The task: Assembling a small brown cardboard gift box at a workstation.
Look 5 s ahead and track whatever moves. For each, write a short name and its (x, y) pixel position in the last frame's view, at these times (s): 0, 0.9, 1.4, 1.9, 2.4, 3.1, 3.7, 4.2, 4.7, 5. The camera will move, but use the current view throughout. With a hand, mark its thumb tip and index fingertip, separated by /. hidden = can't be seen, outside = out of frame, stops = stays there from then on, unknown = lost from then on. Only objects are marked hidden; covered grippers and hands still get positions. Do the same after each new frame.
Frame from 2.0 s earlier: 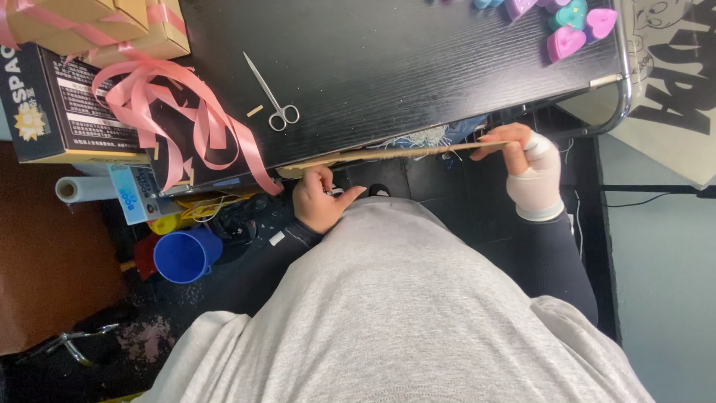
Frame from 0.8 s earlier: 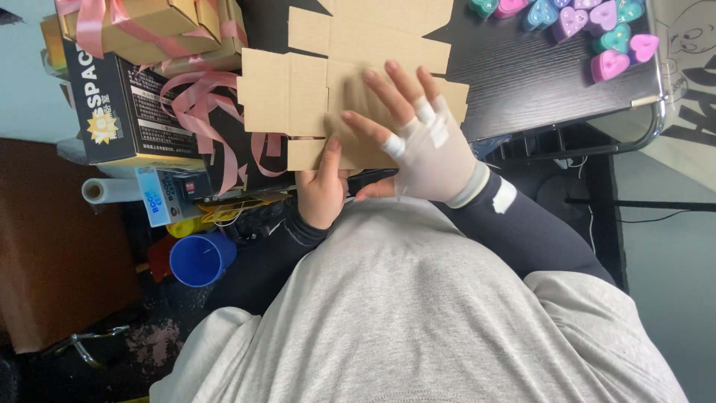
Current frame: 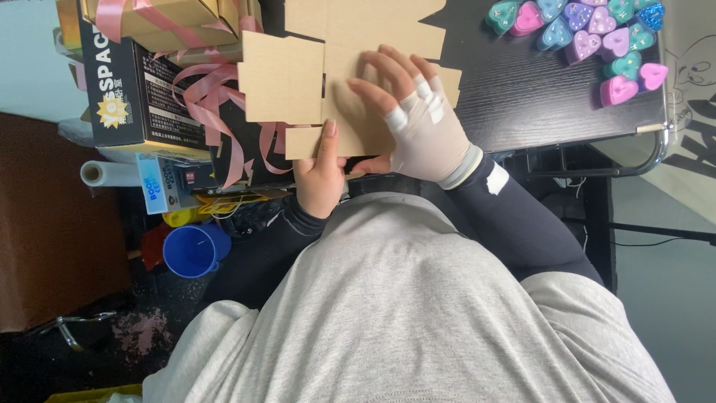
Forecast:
brown cardboard box blank: (358, 73) (367, 71) (380, 74) (368, 57) (390, 55) (375, 55) (113, 121) (149, 117) (242, 95) (291, 91)
small metal scissors: (314, 68) (314, 68) (314, 68) (314, 68) (314, 68) (314, 68) (314, 68) (356, 65) (401, 62) (429, 60)
left hand: (334, 132)/(337, 120) (320, 127)/(324, 107) (336, 133)/(332, 115) (308, 107)/(315, 79) (337, 109)/(339, 83) (324, 121)/(321, 89) (106, 208)/(65, 171) (132, 194)/(95, 162) (203, 160)/(184, 131) (241, 152)/(231, 125)
right hand: (356, 178)/(354, 89) (421, 149)/(424, 100) (441, 140)/(426, 114) (511, 120)/(507, 59) (561, 138)/(461, 117) (473, 123)/(455, 79) (295, 148)/(286, 102) (293, 115)/(281, 83) (385, 130)/(377, 112) (424, 112)/(423, 77)

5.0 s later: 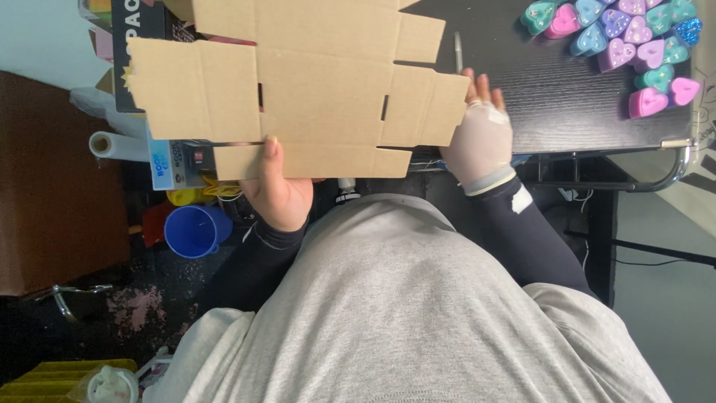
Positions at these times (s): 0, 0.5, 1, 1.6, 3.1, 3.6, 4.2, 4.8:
brown cardboard box blank: (324, 87) (242, 63) (222, 79) (389, 61) (423, 80) (428, 82) (414, 83) (422, 89)
small metal scissors: (459, 65) (486, 58) (486, 58) (547, 81) (573, 81) stops
left hand: (271, 146)/(261, 118) (221, 154)/(183, 123) (212, 166)/(171, 141) (333, 115)/(325, 84) (388, 133)/(395, 150) (403, 155)/(399, 117) (422, 154)/(393, 134) (416, 161)/(424, 148)
right hand: (450, 117)/(452, 83) (375, 81)/(373, 61) (333, 88)/(326, 61) (539, 122)/(534, 106) (447, 159)/(449, 128) (464, 136)/(464, 128) (439, 153)/(465, 114) (416, 136)/(417, 120)

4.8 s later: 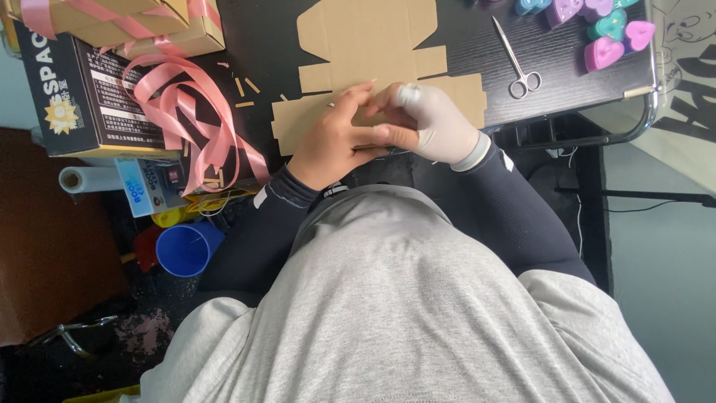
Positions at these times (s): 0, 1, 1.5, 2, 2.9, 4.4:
brown cardboard box blank: (375, 81) (375, 83) (371, 79) (372, 79) (404, 109) (396, 69)
left hand: (382, 155)/(388, 141) (391, 154)/(387, 149) (386, 154)/(386, 148) (386, 158)/(385, 149) (404, 152)/(396, 140) (399, 127)/(356, 37)
right hand: (375, 131)/(374, 114) (436, 128)/(500, 65) (441, 107)/(496, 56) (417, 74)/(446, 18) (462, 102)/(457, 91) (464, 30)/(456, 0)

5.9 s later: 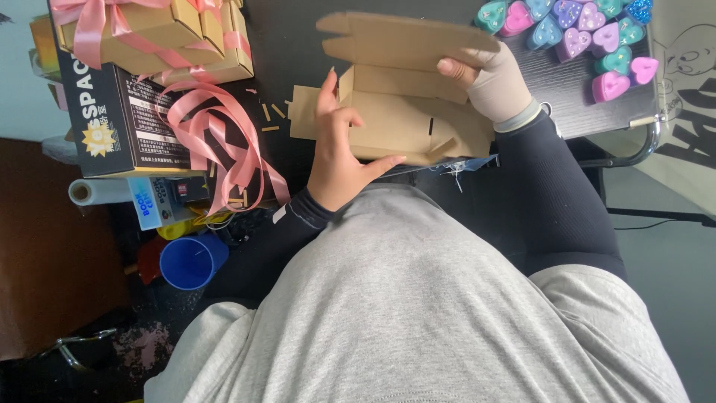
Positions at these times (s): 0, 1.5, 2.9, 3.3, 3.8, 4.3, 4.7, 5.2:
brown cardboard box blank: (392, 98) (387, 98) (379, 104) (382, 108) (380, 115) (380, 124) (381, 129) (383, 112)
left hand: (400, 157)/(367, 114) (377, 112)/(312, 56) (349, 82)/(304, 20) (349, 93)/(345, 66) (360, 91)/(351, 64) (364, 98)/(349, 66) (350, 80)/(339, 42) (351, 91)/(314, 40)
right hand: (435, 76)/(433, 59) (398, 78)/outside (415, 79)/(439, 21) (428, 44)/outside (417, 51)/(419, 1) (426, 74)/(408, 67) (415, 122)/(402, 110) (447, 29)/(450, 1)

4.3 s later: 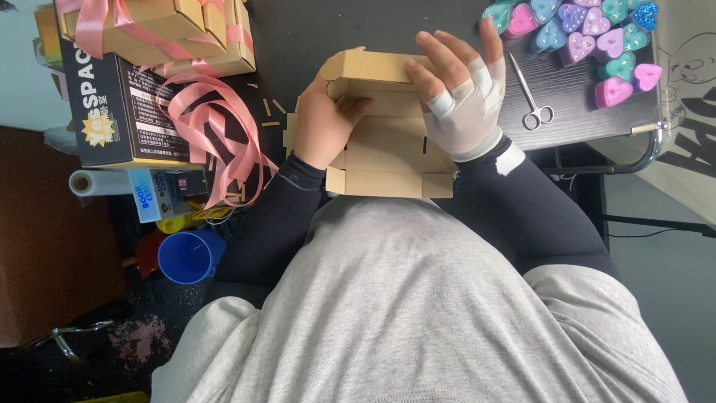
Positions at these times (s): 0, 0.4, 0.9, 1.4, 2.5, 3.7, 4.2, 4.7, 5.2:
brown cardboard box blank: (385, 125) (385, 130) (388, 114) (387, 117) (430, 108) (426, 110) (432, 120) stops
left hand: (369, 99)/(356, 67) (357, 80)/(347, 42) (356, 91)/(322, 39) (349, 91)/(304, 30) (366, 122)/(327, 63) (390, 134)/(387, 69) (409, 157)/(410, 129) (412, 159)/(403, 143) (412, 160)/(401, 140)
right hand: (433, 77)/(415, 70) (420, 125)/(408, 112) (456, 33)/(460, 6) (467, 51)/(502, 33) (500, 123)/(531, 65) (478, 135)/(513, 77) (500, 115)/(508, 61) (488, 118)/(503, 58) (490, 122)/(498, 116)

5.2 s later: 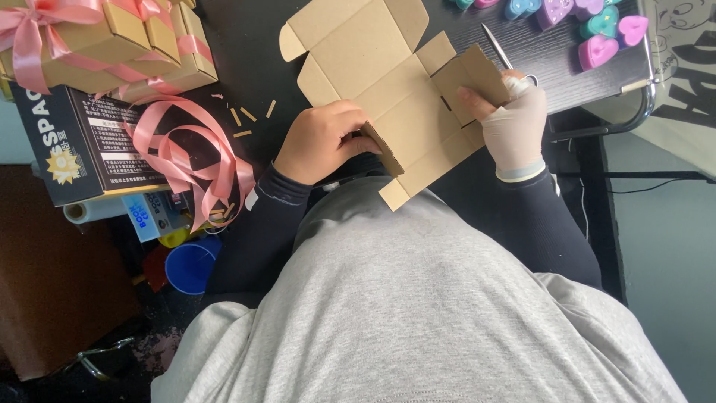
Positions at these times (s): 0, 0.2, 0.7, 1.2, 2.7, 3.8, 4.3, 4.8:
brown cardboard box blank: (403, 106) (404, 107) (398, 108) (391, 113) (398, 97) (437, 57) (383, 38) (370, 39)
left hand: (382, 147)/(368, 127) (382, 147)/(370, 128) (380, 146)/(369, 129) (356, 157)/(364, 141) (404, 120)/(396, 119) (197, 107)/(252, 85) (395, 149)/(400, 101) (368, 99)/(374, 91)
right hand: (461, 94)/(470, 86) (467, 86)/(476, 76) (477, 92)/(467, 62) (445, 110)/(428, 88) (459, 147)/(458, 67) (549, 59)/(538, 34) (457, 99)/(449, 67) (449, 122)/(454, 124)

